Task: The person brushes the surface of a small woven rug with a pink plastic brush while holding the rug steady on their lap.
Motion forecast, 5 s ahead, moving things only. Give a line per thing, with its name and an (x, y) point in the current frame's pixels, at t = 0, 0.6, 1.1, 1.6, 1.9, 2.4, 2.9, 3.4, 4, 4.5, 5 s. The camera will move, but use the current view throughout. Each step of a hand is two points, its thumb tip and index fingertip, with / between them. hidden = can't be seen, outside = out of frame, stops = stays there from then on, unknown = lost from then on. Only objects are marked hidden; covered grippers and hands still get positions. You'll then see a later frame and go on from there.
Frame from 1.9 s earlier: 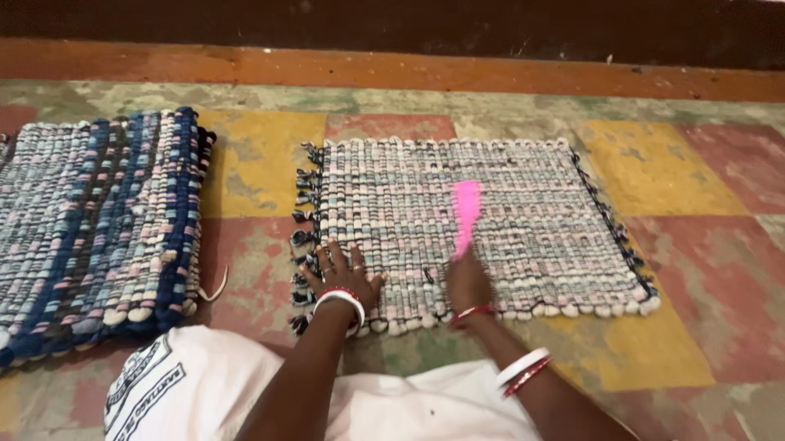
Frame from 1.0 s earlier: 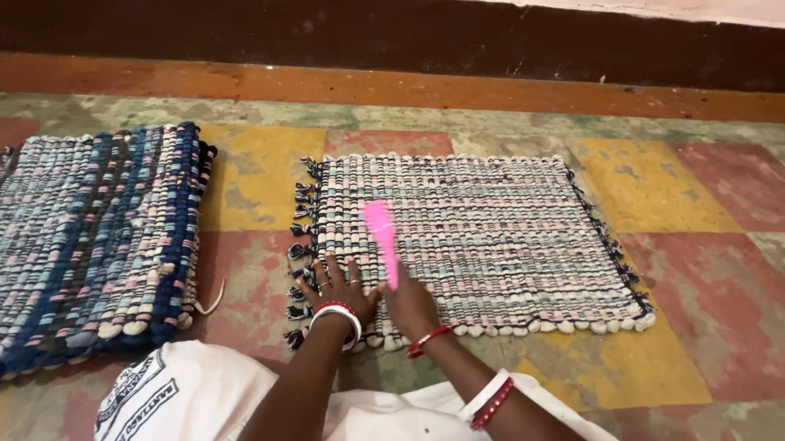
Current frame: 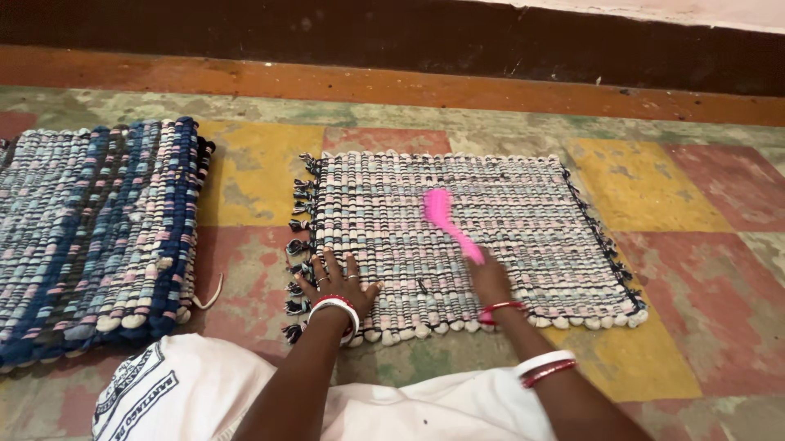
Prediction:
pink plastic brush: (450, 228) (376, 237) (514, 235) (478, 232) (480, 238) (491, 232) (372, 250) (502, 242) (530, 233) (427, 234) (447, 275)
left hand: (377, 282)/(347, 255) (377, 281)/(348, 254) (378, 282)/(348, 254) (379, 282)/(349, 255) (377, 282)/(347, 254) (380, 282)/(350, 255) (375, 283)/(350, 253) (404, 318)/(389, 272) (427, 303)/(413, 261) (403, 292)/(393, 258) (375, 298)/(363, 274)
right hand: (465, 256)/(474, 247) (391, 276)/(398, 258) (498, 266)/(512, 261) (493, 260)/(500, 259) (460, 277)/(472, 281) (502, 264)/(510, 259) (379, 295)/(386, 282) (495, 279)/(505, 274) (521, 263)/(532, 263) (436, 267)/(445, 260) (437, 296)/(449, 293)

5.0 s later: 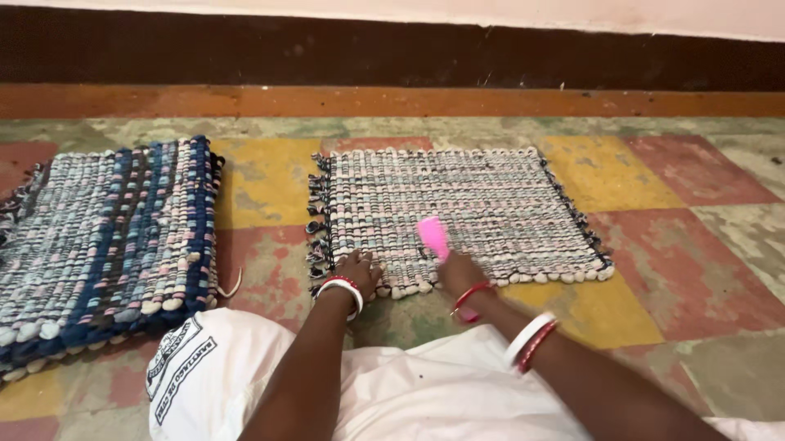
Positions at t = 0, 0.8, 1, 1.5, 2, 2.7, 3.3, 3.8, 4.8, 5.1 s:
pink plastic brush: (439, 246) (390, 287) (411, 291) (437, 282) (535, 269) (526, 267) (432, 270) (419, 269) (401, 264) (540, 245)
left hand: (381, 269)/(368, 254) (383, 264)/(372, 246) (383, 260)/(362, 248) (386, 265)/(391, 250) (383, 270)/(391, 252) (381, 269)/(381, 254) (385, 264)/(378, 252) (381, 264)/(367, 250) (380, 267)/(366, 253) (380, 270)/(374, 253)
right hand: (432, 263)/(443, 262) (396, 329)/(409, 319) (434, 313)/(441, 311) (445, 309)/(450, 315) (548, 293)/(554, 297) (544, 289)/(554, 297) (457, 288)/(462, 287) (434, 296)/(440, 301) (425, 295)/(431, 292) (542, 268)/(549, 278)

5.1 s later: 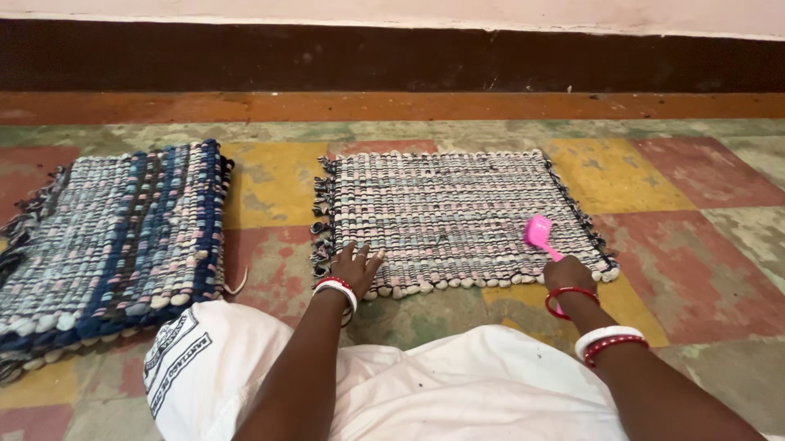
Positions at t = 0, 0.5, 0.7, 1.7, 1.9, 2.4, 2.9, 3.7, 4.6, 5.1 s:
pink plastic brush: (543, 241) (426, 245) (515, 237) (447, 235) (388, 249) (485, 228) (503, 224) (541, 221) (525, 211) (536, 207)
small pale woven rug with dark fringe: (457, 218) (457, 218) (457, 218) (457, 218) (457, 218) (457, 218) (457, 218) (447, 211) (429, 216) (452, 208)
left hand: (381, 265)/(376, 249) (381, 257)/(366, 245) (380, 257)/(364, 247) (381, 257)/(367, 245) (379, 259)/(364, 246) (383, 264)/(368, 252) (375, 273)/(370, 257) (418, 246)/(409, 233) (426, 257)/(406, 239) (459, 261)/(425, 232)
right hand: (545, 264)/(552, 275) (453, 270)/(458, 267) (527, 259)/(530, 266) (460, 263)/(464, 272) (407, 284)/(415, 279) (479, 259)/(486, 257) (515, 250)/(523, 252) (539, 248)/(550, 255) (524, 240)/(528, 249) (548, 230)/(550, 231)

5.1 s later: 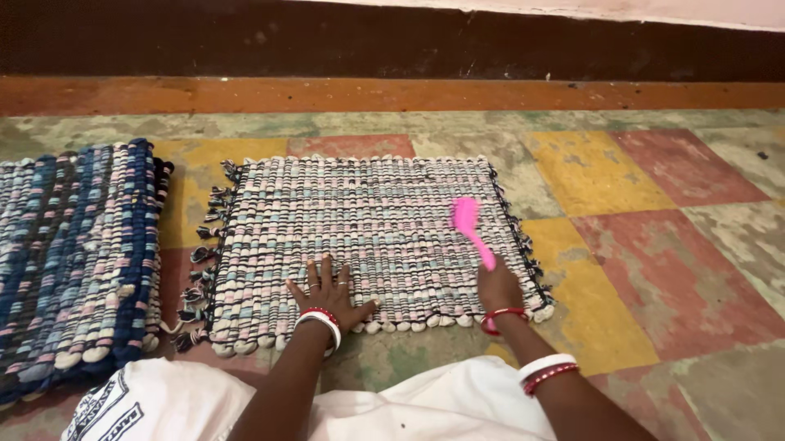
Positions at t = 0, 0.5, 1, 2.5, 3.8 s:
pink plastic brush: (473, 235) (389, 247) (435, 238) (458, 235) (481, 228)
left hand: (375, 304)/(344, 265) (364, 296)/(341, 266) stops
right hand: (484, 263)/(488, 263) (409, 283)/(412, 268) (436, 275)/(441, 283) (445, 269)/(458, 265) (481, 255)/(487, 255)

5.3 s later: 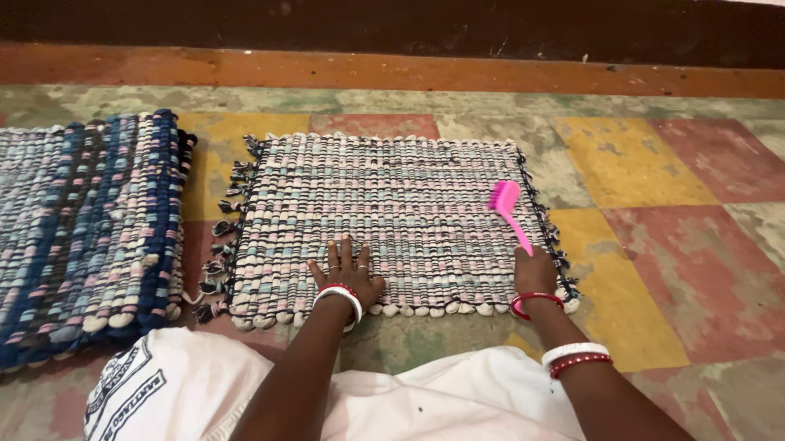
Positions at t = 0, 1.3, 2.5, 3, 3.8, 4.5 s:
pink plastic brush: (510, 218) (443, 218) (430, 223) (520, 218) stops
right hand: (513, 249)/(516, 255) (459, 245)/(465, 245) (422, 264)/(428, 270) (515, 245)/(524, 245) (509, 247)/(519, 251) (515, 248)/(523, 245)

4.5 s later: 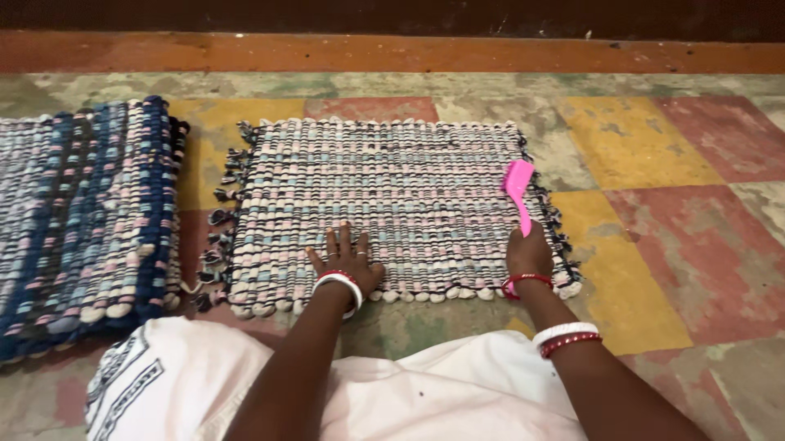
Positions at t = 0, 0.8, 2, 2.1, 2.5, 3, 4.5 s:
pink plastic brush: (519, 201) (526, 194) (416, 199) (471, 193) (428, 204) (523, 199) (531, 201)
right hand: (518, 232)/(526, 229) (527, 221)/(536, 221) (430, 229)/(436, 221) (481, 218)/(486, 218) (421, 242)/(436, 224) (523, 231)/(531, 230) (518, 229)/(524, 231)

